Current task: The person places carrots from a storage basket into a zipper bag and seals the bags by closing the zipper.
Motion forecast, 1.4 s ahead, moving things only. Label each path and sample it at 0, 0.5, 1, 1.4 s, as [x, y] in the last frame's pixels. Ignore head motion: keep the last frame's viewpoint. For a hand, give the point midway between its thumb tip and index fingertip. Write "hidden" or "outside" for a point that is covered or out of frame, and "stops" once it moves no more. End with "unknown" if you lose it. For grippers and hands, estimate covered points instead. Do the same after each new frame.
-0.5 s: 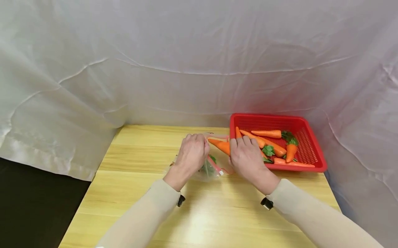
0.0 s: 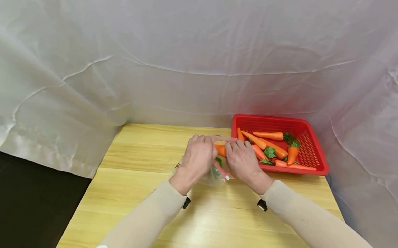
orange carrot with green top: [220, 149] [216, 149] [212, 156] [209, 159]
left hand: [211, 149] [210, 147] [204, 144] [203, 147]
right hand: [229, 153] [223, 151] [227, 157] [246, 151]

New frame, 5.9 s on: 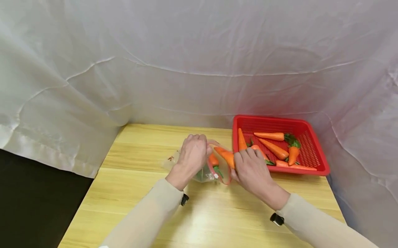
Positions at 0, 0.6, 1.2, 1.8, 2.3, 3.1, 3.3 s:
clear zipper bag with pink seal: [202, 164] [203, 168] [204, 164] [209, 157] stops
orange carrot with green top: [227, 156] [216, 149] [210, 153] hidden hidden hidden hidden
left hand: [205, 149] [209, 150] [199, 143] [212, 154] [217, 152] stops
right hand: [238, 164] [224, 153] [232, 166] [231, 154] [245, 154] [239, 157] [241, 157]

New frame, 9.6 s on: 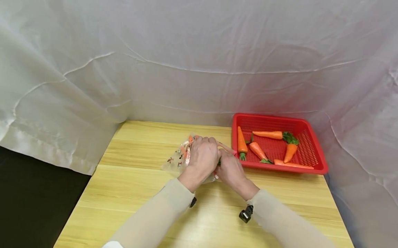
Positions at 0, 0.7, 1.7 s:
right hand: [216, 163] [213, 169] [259, 151]

